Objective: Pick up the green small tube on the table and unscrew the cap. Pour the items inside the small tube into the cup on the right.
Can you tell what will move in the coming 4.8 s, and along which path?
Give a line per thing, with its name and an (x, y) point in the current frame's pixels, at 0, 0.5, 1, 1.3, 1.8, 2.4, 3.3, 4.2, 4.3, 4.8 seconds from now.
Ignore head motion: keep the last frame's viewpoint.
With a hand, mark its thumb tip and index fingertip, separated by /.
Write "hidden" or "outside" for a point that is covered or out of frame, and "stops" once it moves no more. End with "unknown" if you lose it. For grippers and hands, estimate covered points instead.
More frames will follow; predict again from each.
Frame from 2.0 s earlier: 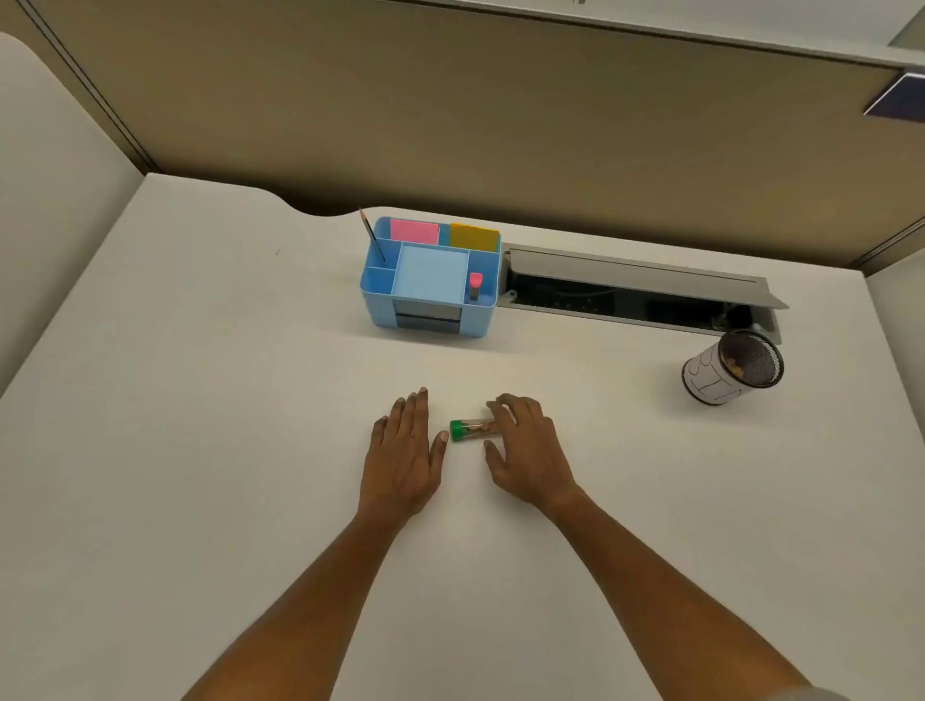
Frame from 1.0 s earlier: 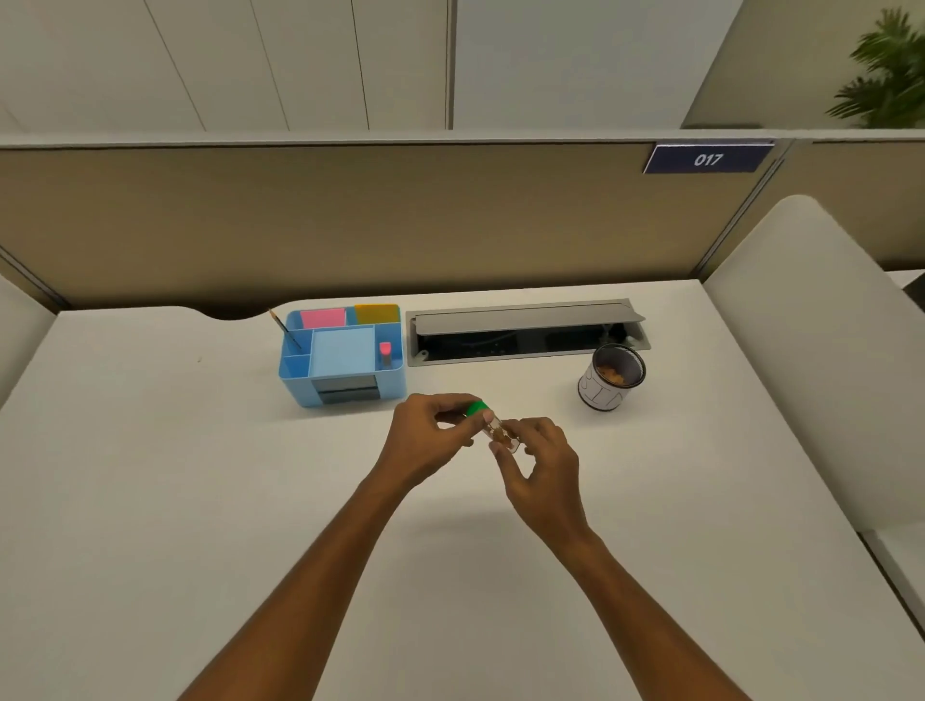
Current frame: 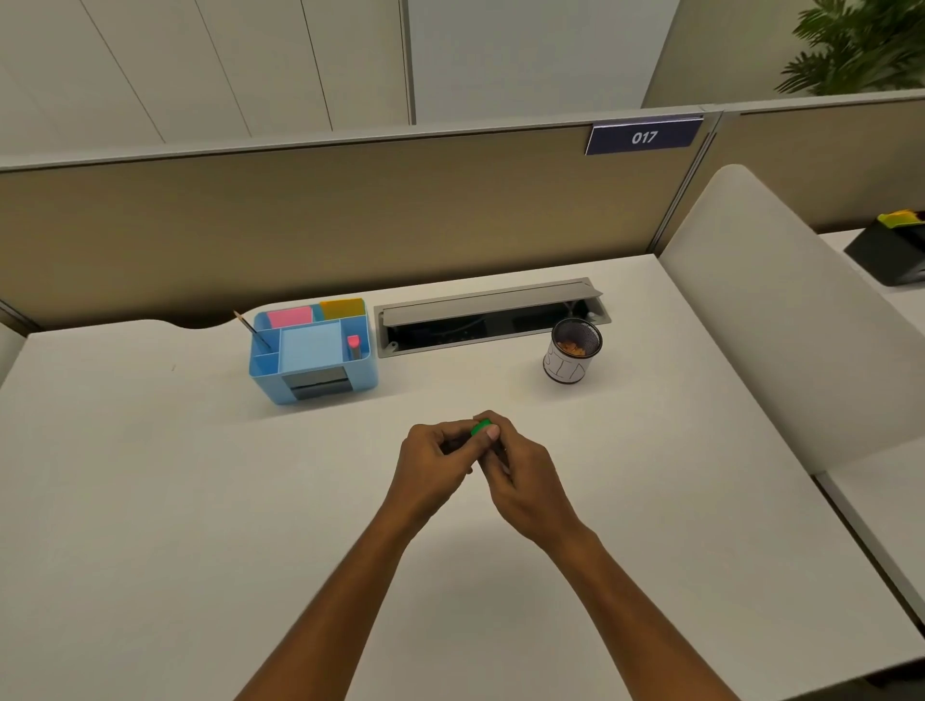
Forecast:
small clear tube: (494, 447) (510, 450) (523, 443) (530, 424) (552, 392) (597, 346) (590, 334) (605, 335) (604, 335) (564, 335)
green tube cap: (481, 428) (496, 431) (510, 428) (507, 404) (516, 377) (484, 377) (480, 383) (480, 378) (479, 378) (470, 366)
left hand: (491, 424)/(495, 421) (505, 432)/(513, 434) (510, 415)/(520, 426) (495, 398)/(512, 400) (508, 381)/(513, 374) (484, 388)/(482, 375) (481, 392)/(478, 383) (481, 388)/(479, 379) (480, 387)/(478, 379) (464, 374)/(464, 365)
right hand: (488, 442)/(472, 434) (499, 446)/(489, 442) (501, 440)/(512, 403) (518, 430)/(525, 413) (541, 394)/(543, 378) (585, 348)/(593, 331) (597, 344)/(591, 314) (599, 347)/(596, 322) (601, 343)/(600, 326) (568, 347)/(562, 335)

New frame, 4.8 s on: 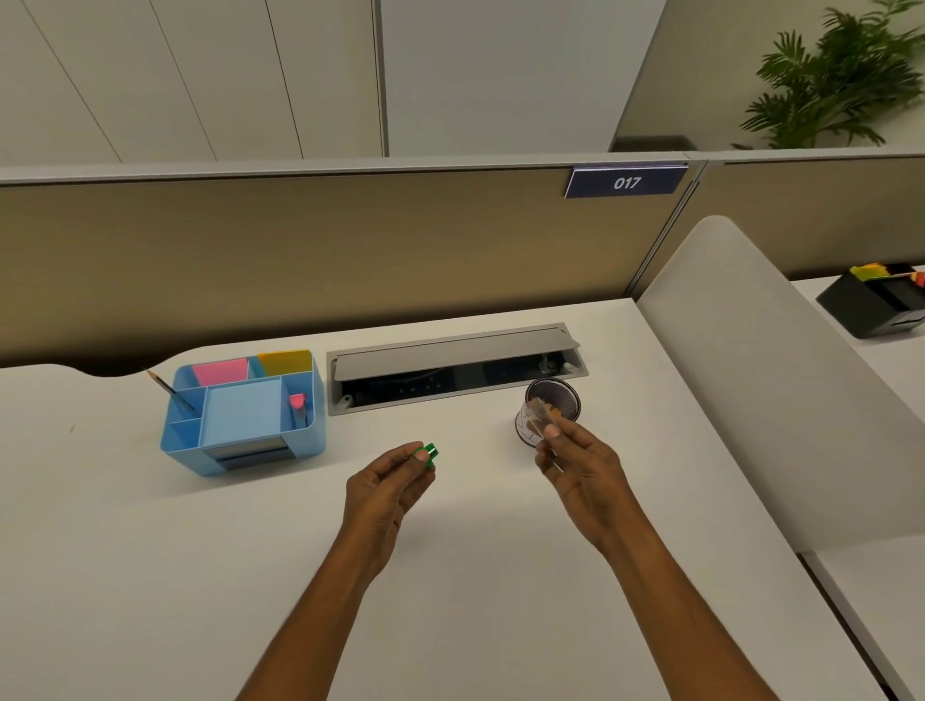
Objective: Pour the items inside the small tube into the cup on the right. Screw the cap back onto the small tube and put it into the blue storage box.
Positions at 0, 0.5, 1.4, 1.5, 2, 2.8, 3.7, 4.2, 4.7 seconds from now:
small clear tube: (541, 416) (444, 471) (384, 547) (379, 550) (373, 568) (383, 569) (371, 557) (359, 552) (295, 482)
green tube cap: (429, 452) (395, 464) (344, 551) (340, 555) (337, 568) (348, 573) (338, 564) (328, 557) (269, 488)
left hand: (423, 459)/(424, 447) (385, 467)/(386, 451) (327, 547)/(336, 527) (324, 549)/(331, 533) (321, 562)/(329, 544) (332, 571)/(343, 552) (322, 557)/(334, 537) (314, 550)/(321, 536) (247, 482)/(255, 476)
right hand: (545, 432)/(538, 414) (450, 485)/(447, 457) (380, 560)/(372, 528) (376, 564)/(368, 532) (369, 580)/(364, 548) (374, 580)/(374, 546) (356, 576)/(362, 530) (354, 560)/(354, 531) (313, 485)/(307, 463)

